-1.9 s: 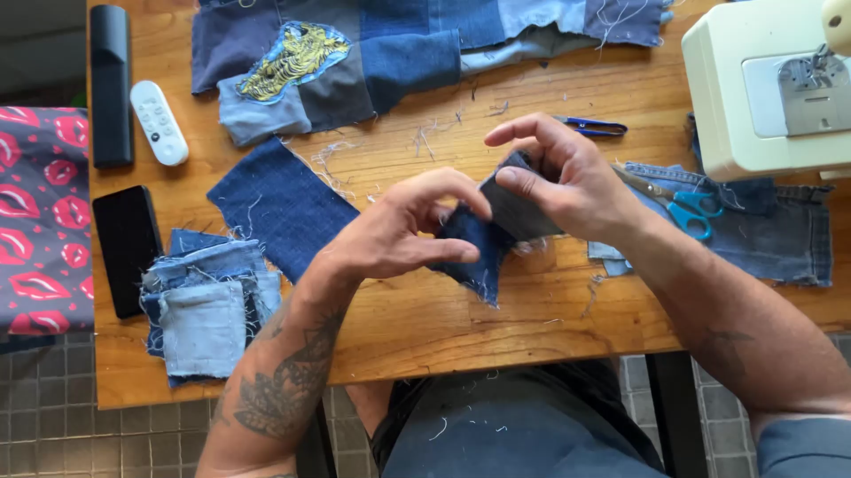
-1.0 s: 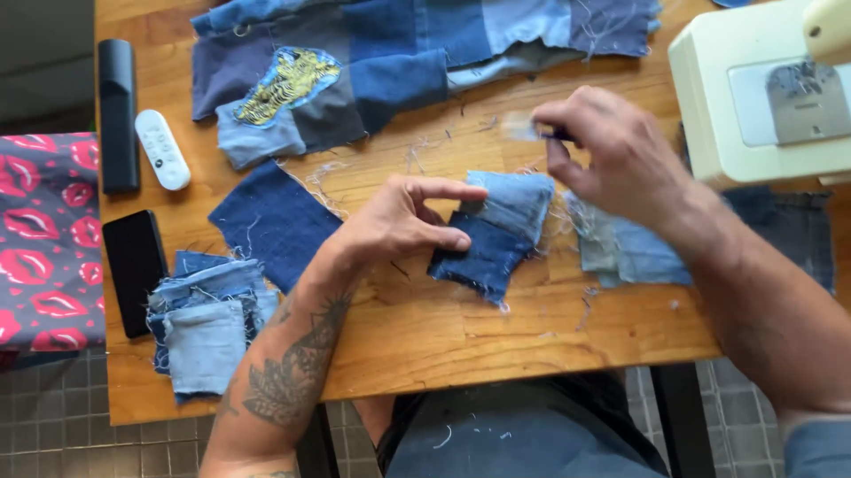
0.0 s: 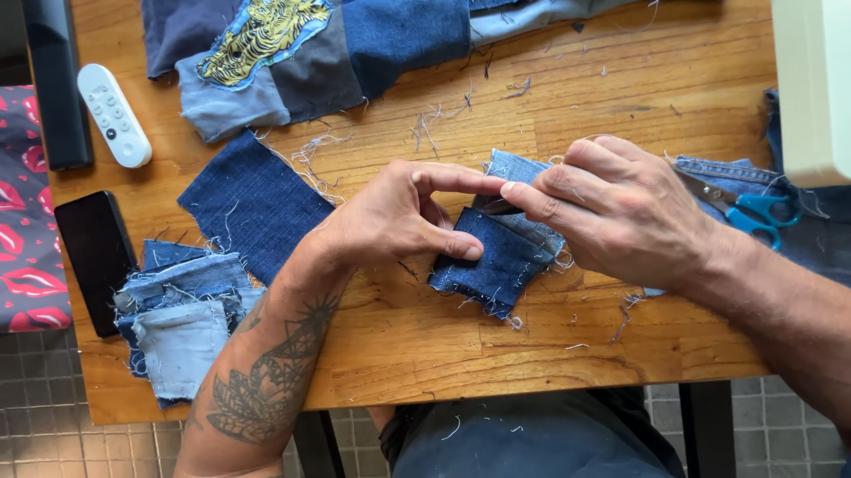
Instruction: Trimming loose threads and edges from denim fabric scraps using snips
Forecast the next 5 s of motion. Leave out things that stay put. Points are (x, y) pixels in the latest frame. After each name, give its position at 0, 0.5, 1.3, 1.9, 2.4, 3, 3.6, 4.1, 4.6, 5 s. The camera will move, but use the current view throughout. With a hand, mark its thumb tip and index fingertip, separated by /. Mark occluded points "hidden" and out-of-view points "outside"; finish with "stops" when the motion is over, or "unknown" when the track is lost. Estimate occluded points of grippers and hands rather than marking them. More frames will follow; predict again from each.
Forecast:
blue thread snips: (505, 206) (508, 207) (507, 212) (493, 217) (497, 249) (501, 285) (503, 322) (499, 215) (484, 219) (475, 224)
dark blue denim square: (488, 264) (486, 269) (487, 274) (487, 276) (490, 280) (509, 224) (507, 242) (485, 273) (488, 281) (487, 285)
light blue denim square: (524, 199) (524, 206) (526, 213) (526, 213) (519, 186) (522, 150) (529, 173) (514, 202) stops
left hand: (479, 256)/(507, 190) (476, 264)/(509, 197) (477, 268)/(508, 202) (482, 270)/(509, 207) (484, 271)/(520, 205) (476, 195)/(498, 152) (491, 238)/(498, 191) (468, 262)/(493, 214) (474, 269)/(498, 217) (474, 268)/(499, 220)
right hand: (543, 199)/(503, 185) (540, 199)/(505, 190) (543, 205)/(503, 193) (532, 214)/(503, 195) (509, 225)/(493, 205) (504, 247)/(498, 236) (505, 288)/(487, 272) (517, 225)/(511, 197) (505, 224)/(501, 209) (503, 223)/(493, 208)

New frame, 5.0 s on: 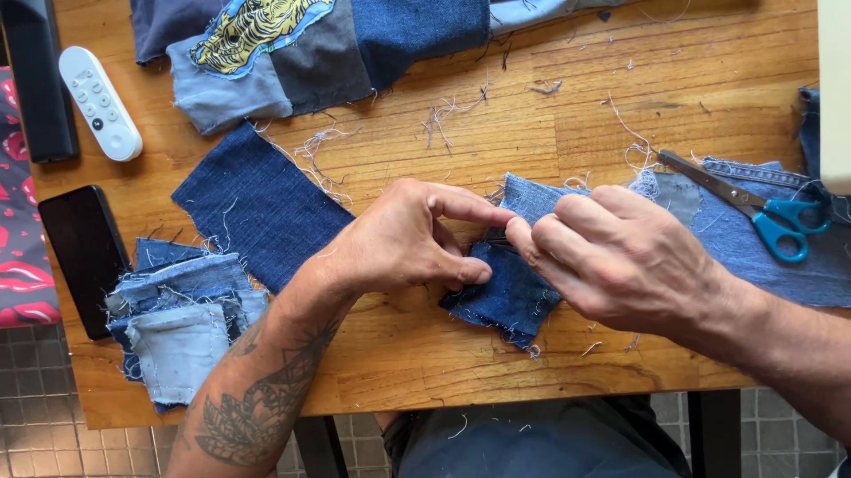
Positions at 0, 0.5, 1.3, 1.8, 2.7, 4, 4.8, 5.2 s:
blue thread snips: (500, 236) (504, 240) (502, 246) (508, 246) (558, 238) (543, 195) (531, 203) (537, 203)
dark blue denim square: (504, 295) (504, 298) (505, 301) (506, 300) (518, 283) (489, 253) (480, 254) (481, 256)
light blue denim square: (533, 203) (534, 206) (534, 208) (539, 209) (571, 277) (561, 235) stops
left hand: (491, 277)/(517, 226) (489, 283)/(521, 226) (491, 284)/(519, 230) (493, 286)/(522, 232) (500, 239)/(514, 215) (488, 232)/(477, 228) (486, 239)/(481, 238) (485, 246)/(480, 244)
right hand: (526, 232)/(515, 216) (541, 232)/(519, 217) (537, 237)/(514, 222) (540, 234)/(517, 222) (527, 235)/(537, 226) (549, 212)/(548, 169) (536, 213)/(546, 184) (540, 214)/(550, 182)

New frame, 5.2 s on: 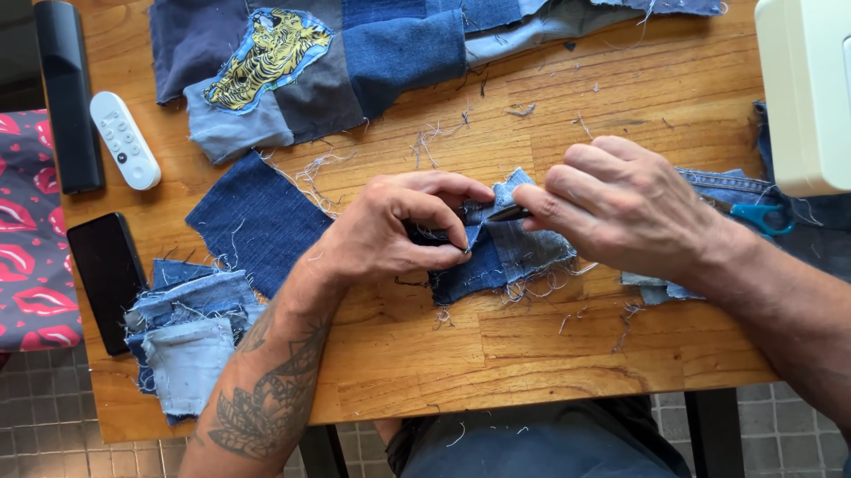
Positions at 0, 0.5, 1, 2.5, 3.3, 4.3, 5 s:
blue thread snips: (511, 212) (507, 221) (505, 226) (508, 235) (518, 245) (510, 238) (510, 247)
dark blue denim square: (463, 263) (462, 265) (463, 270) (453, 266) (458, 280) stops
light blue denim square: (529, 240) (530, 245) (533, 250) (535, 258) (533, 272) stops
left hand: (466, 253)/(461, 252) (466, 257)/(461, 258) (468, 268)/(465, 267) (466, 280)/(466, 282) (469, 307)/(466, 304) (457, 278)/(473, 269) (453, 283)/(452, 275)
right hand: (514, 222)/(522, 193) (513, 226)/(518, 202) (525, 206)/(517, 203) (531, 218)/(520, 209) (520, 246)/(527, 220) (521, 235)/(505, 224) (532, 235)/(506, 238)

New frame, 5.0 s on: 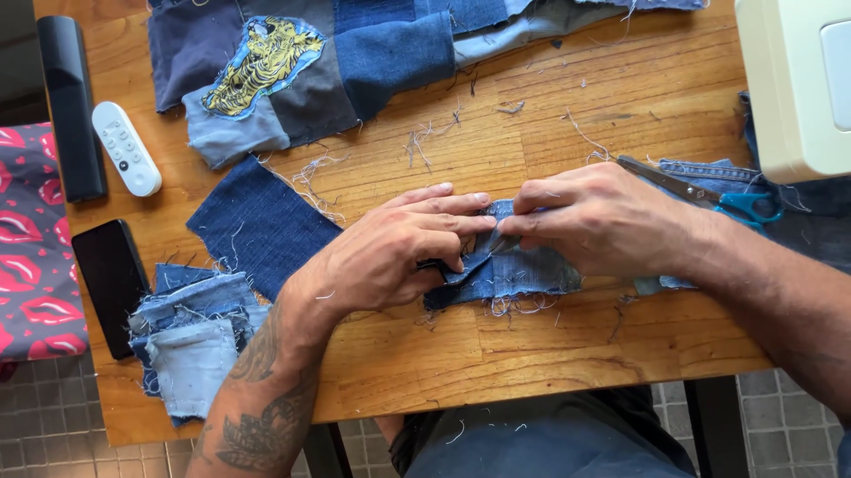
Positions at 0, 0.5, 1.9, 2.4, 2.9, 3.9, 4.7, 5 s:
blue thread snips: (504, 243) (508, 248) (505, 263) hidden hidden (504, 265) (499, 272) (496, 275)
dark blue denim square: (455, 280) (455, 283) (454, 298) (452, 300) (451, 301) (455, 300) (446, 316) (441, 321)
light blue denim square: (529, 262) (529, 262) (519, 255) (521, 256) (520, 255) (517, 241) (521, 243) (524, 241)
left hand: (449, 280)/(448, 272) (445, 276)/(449, 276) (441, 306)/(437, 298) (438, 310)/(432, 301) (438, 319)/(429, 307) (447, 304)/(442, 294) (469, 298)/(446, 291) (466, 304)/(450, 293)
right hand: (525, 230)/(500, 234) (526, 234)/(500, 243) (522, 246)/(499, 256) (516, 254)/(500, 259) (514, 261)/(494, 259) (526, 252)/(502, 258) (523, 250)/(501, 254) (511, 254)/(503, 257)

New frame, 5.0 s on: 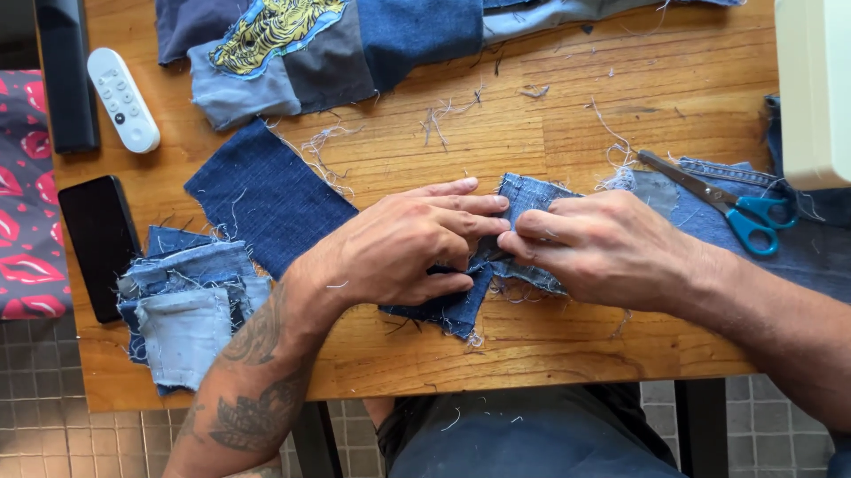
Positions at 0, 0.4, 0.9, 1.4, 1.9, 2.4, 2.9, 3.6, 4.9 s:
blue thread snips: (505, 261) (502, 265) (499, 279) (489, 253) (513, 234) (542, 212) (574, 187) (646, 136) (513, 176)
dark blue denim square: (445, 304) (441, 306) (441, 304) (433, 305) (428, 308) (423, 309) (459, 228) (478, 198) (467, 195)
light blue denim square: (531, 231) (533, 232) (530, 230) (529, 231) (525, 231) (526, 232) (554, 223) stops
left hand: (473, 289)/(456, 276) (466, 293)/(450, 280) (466, 292)/(448, 282) (460, 291)/(446, 281) (450, 290)/(442, 284) (447, 292)/(432, 289) (460, 197)/(421, 187) (470, 178)/(460, 168) (481, 174)/(470, 158)
right hand: (523, 241)/(515, 244) (540, 252)/(503, 255) (528, 278)/(492, 274) (511, 256)/(493, 244) (511, 258)/(494, 247) (510, 259)/(492, 252) (517, 267)/(517, 203) (576, 105)/(575, 160) (517, 189)/(513, 190)

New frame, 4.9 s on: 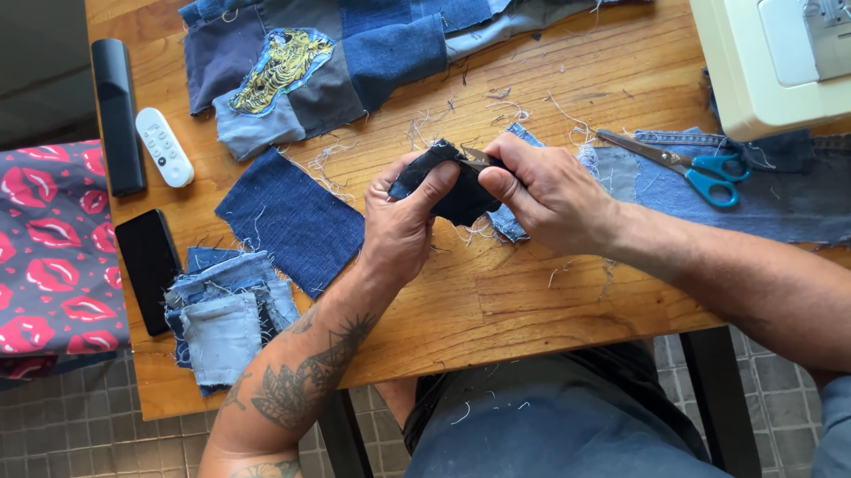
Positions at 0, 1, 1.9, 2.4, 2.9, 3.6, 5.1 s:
blue thread snips: (484, 162) (540, 152) (500, 164) (493, 176) (483, 185) (544, 131) (484, 171)
dark blue denim square: (449, 186) (467, 192) (464, 198) (459, 204) (464, 210) (461, 183) (433, 178)
left hand: (459, 166)/(448, 154) (479, 188)/(463, 159) (479, 186)/(474, 171) (472, 186)/(474, 170) (477, 193)/(479, 177) (433, 169)/(421, 155) (449, 165)/(426, 151)
right hand: (488, 171)/(487, 175) (493, 162)/(494, 161) (501, 174)/(518, 167) (498, 189)/(509, 175) (486, 190)/(505, 185) (499, 154)/(506, 162) (491, 175)/(496, 199)

